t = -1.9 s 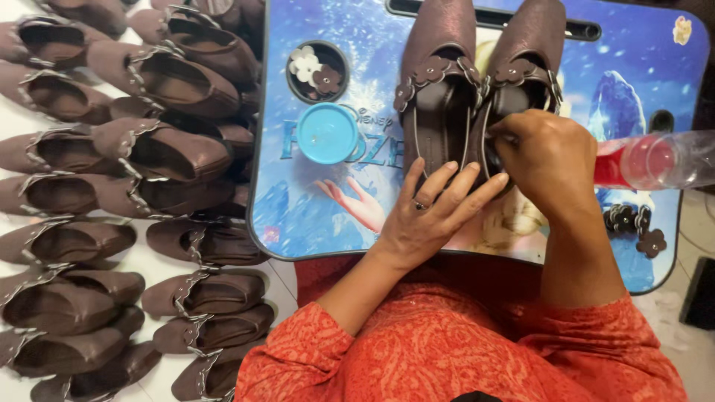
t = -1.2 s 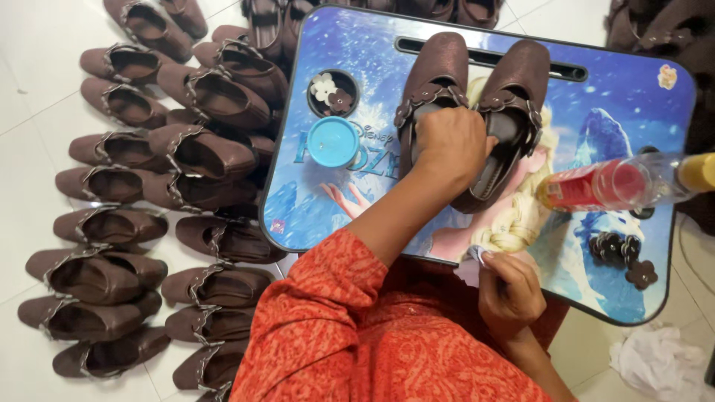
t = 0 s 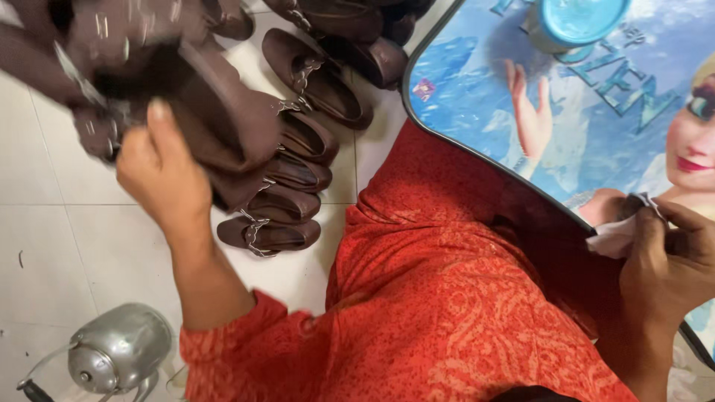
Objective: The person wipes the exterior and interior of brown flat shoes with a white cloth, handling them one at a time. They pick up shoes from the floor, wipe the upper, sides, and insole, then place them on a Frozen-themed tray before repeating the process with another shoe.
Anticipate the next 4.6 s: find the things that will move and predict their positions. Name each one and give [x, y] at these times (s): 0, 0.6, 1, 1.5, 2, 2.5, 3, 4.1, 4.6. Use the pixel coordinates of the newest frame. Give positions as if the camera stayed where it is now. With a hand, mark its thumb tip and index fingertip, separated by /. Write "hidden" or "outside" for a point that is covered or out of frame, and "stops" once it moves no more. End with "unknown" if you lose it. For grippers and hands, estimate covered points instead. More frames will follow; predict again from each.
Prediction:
brown flat shoe with flower strap: [123, 106] [267, 234] [264, 226] [249, 205] stops
brown flat shoe with flower strap: [190, 89] [258, 188] [269, 187] [255, 183] stops
brown flat shoe with flower strap: [318, 12] [318, 12] [318, 12] [318, 12] [318, 12] outside outside [635, 96] [627, 94]
small white wiping cloth: [620, 231] [628, 212] [625, 214] [616, 216] [604, 215] [592, 217] [587, 213] [598, 267] [604, 268]
left hand: [156, 103]/[167, 146] [253, 199]/[267, 222] [285, 201]/[293, 233] [353, 98]/[327, 67] [403, 19]/outside outside [370, 3]/outside [571, 187]/[629, 170] [613, 163]/[641, 152]
right hand: [649, 217]/[653, 211] [645, 200]/[644, 196] [652, 217]/[643, 208] [644, 216]/[635, 211] [625, 208]/[625, 206] [618, 205]/[619, 199] [610, 202]/[610, 197] [619, 259]/[635, 258] [628, 259]/[644, 260]

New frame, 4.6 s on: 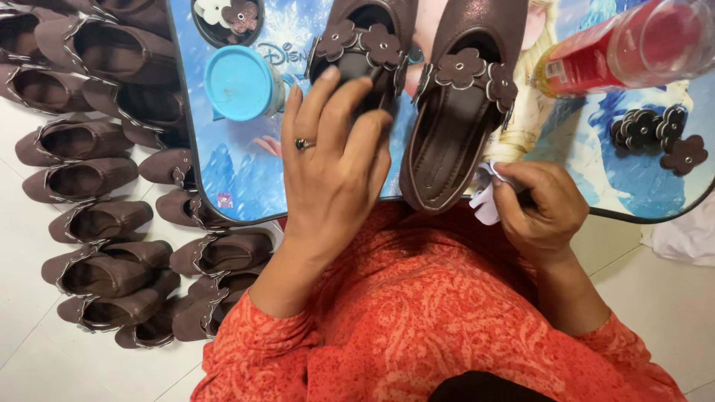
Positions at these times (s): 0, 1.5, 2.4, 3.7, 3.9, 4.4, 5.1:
brown flat shoe with flower strap: [201, 319] [245, 355] [226, 357] [226, 357] [226, 357] hidden hidden
brown flat shoe with flower strap: [360, 67] [362, 76] [364, 63] [376, 83] [378, 80] [374, 69] [353, 65]
brown flat shoe with flower strap: [460, 95] [460, 95] [460, 95] [470, 83] [474, 80] [476, 88] [466, 87]
small white wiping cloth: [486, 195] [485, 193] [512, 182] [448, 112] [442, 144] [577, 157] outside
left hand: [382, 134]/[383, 117] [300, 303]/[289, 281] [369, 165]/[291, 109] [462, 218]/[419, 139] [465, 219]/[421, 141] [443, 213]/[409, 150] [428, 199]/[399, 164]
right hand: [500, 173]/[506, 168] [493, 173]/[500, 167] [530, 168]/[533, 163] [455, 122]/[463, 125] [447, 147]/[457, 146] [586, 173]/[590, 158] outside

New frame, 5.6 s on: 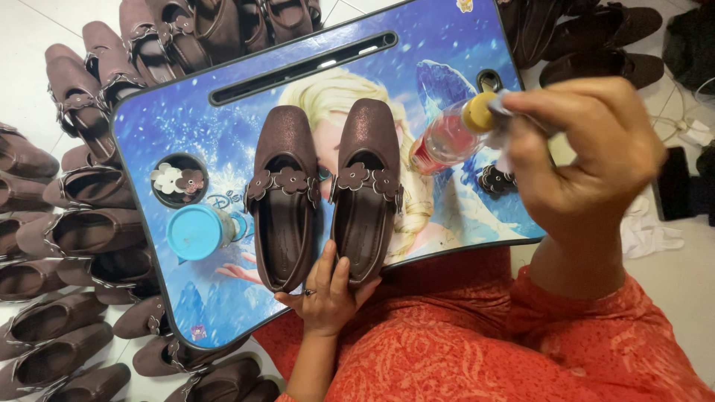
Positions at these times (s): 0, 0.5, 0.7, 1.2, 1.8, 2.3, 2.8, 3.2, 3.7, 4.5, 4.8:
brown flat shoe with flower strap: [284, 195] [282, 195] [286, 195] [279, 173] [272, 206] stops
brown flat shoe with flower strap: [365, 188] [365, 190] [364, 190] [364, 190] [357, 192] [350, 248] [351, 249] [353, 248] [365, 240] [357, 268] [342, 277]
small white wiping cloth: [498, 117] [533, 96] hidden hidden hidden [434, 230] [379, 245] [377, 248] [353, 300] [435, 229] [423, 216]
plastic bottle with red label and yellow cap: [451, 136] [465, 130] [538, 145] [546, 175] [485, 128] [491, 130] stops
left hand: [376, 276]/[341, 257] [374, 284]/[337, 256] [323, 273]/[284, 263] [283, 243]/[265, 224] [372, 271]/[315, 236] [309, 322]/[312, 285] [308, 323]/[308, 281] [311, 321]/[309, 281] [301, 324]/[316, 277] [301, 331]/[294, 290] [273, 337]/[280, 303]
right hand: [525, 105]/[515, 100] [499, 109]/[539, 86] [642, 101]/[620, 102] [616, 136]/[585, 138] [534, 130]/[544, 106] [437, 216]/[434, 208] [390, 247]/[382, 242] [388, 251]/[377, 247] [365, 305]/[349, 302] [439, 214]/[431, 215] [432, 205]/[429, 202]

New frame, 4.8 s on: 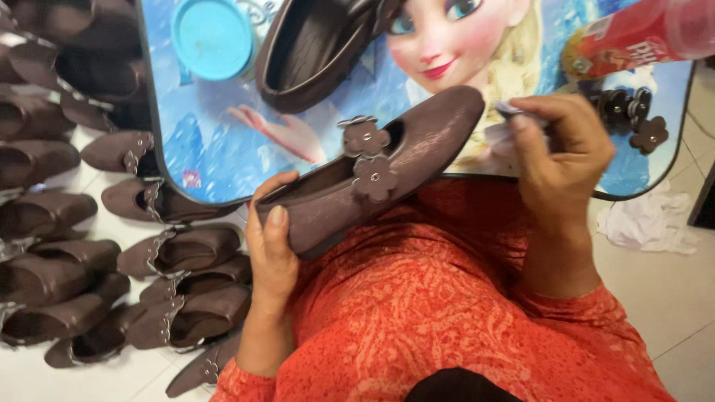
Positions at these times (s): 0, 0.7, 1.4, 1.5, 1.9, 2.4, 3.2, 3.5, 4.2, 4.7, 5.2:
brown flat shoe with flower strap: [372, 171] [358, 170] [382, 169] [382, 169] [380, 169] [406, 150] [412, 149] [412, 149] [412, 149] [412, 149] [403, 152]
small white wiping cloth: [505, 126] [455, 149] [485, 129] [485, 132] [519, 163] [503, 150] [645, 195] [633, 199] [639, 200] [653, 201] [523, 157]
Frozen-themed tray table: [413, 67] [413, 67] [413, 67] [413, 67] [413, 67] [413, 67] [422, 67] [421, 67] [411, 58] [417, 73] [411, 18]
left hand: [278, 210]/[290, 177] [258, 200]/[280, 173] [308, 212]/[277, 153] [306, 203]/[266, 148] [306, 205]/[230, 156] [363, 163]/[294, 113] [167, 177]/[190, 169] [169, 179]/[192, 174] [166, 189]/[189, 189] [161, 192]/[120, 185] [290, 179]/[277, 138]
right hand: [524, 115]/[523, 109] [462, 150]/[464, 140] [497, 121]/[497, 111] [496, 121]/[498, 112] [544, 152]/[543, 148] [521, 148]/[523, 143] [675, 189]/[672, 180] [673, 184]/[662, 178] [666, 184]/[650, 177] [677, 199]/[664, 200] [535, 153]/[546, 147]

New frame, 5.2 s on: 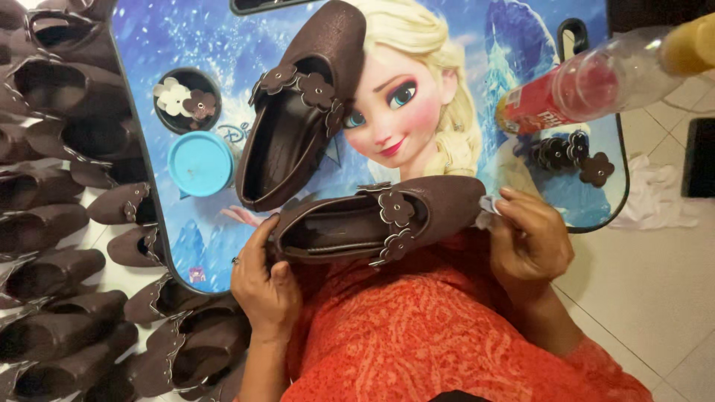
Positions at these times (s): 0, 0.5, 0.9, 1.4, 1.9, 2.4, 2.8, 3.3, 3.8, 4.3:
brown flat shoe with flower strap: [380, 221] [396, 196] [402, 186] [394, 196] [396, 206] [433, 183] [422, 187] [435, 186] stops
small white wiping cloth: [487, 210] [505, 161] [497, 140] [475, 166] [461, 190] [476, 193] [444, 110] [455, 142] [455, 118] [458, 121]
left hand: [283, 263]/[271, 224] [314, 250]/[289, 206] [359, 258]/[298, 205] [371, 252]/[303, 202] [370, 239]/[306, 185] [408, 67]/[428, 64] [391, 77]/[409, 88] [403, 75]/[406, 85] [405, 78]/[406, 89] [408, 80]/[407, 91]
right hand: [498, 204]/[503, 200] [517, 160]/[519, 151] [498, 147]/[506, 139] [470, 169]/[477, 164] [473, 196]/[471, 184] [487, 171]/[484, 160] [451, 117]/[456, 106] [461, 154]/[458, 140] [461, 130]/[458, 116] [470, 146]/[461, 123]

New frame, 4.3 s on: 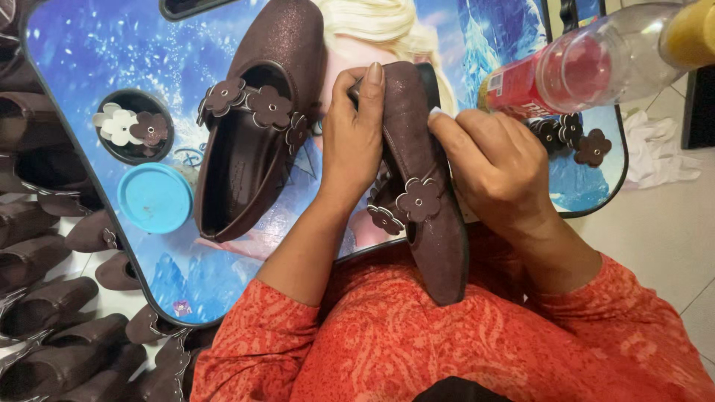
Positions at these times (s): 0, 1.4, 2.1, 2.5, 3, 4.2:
brown flat shoe with flower strap: [423, 182] [414, 185] [414, 192] [412, 190] [420, 188] [415, 215]
small white wiping cloth: [436, 114] [458, 289] outside outside hidden hidden
plastic bottle with red label and yellow cap: [592, 65] [592, 65] [592, 65] [574, 68] [666, 88] hidden
left hand: [375, 71]/[378, 80] [370, 79]/[377, 83] [366, 78]/[381, 59] [366, 83]/[377, 65] [375, 118]/[390, 67] [413, 271]/[394, 248]
right hand: [452, 140]/[438, 117] [477, 315]/[460, 291] outside [639, 81]/outside outside/[687, 67] unknown

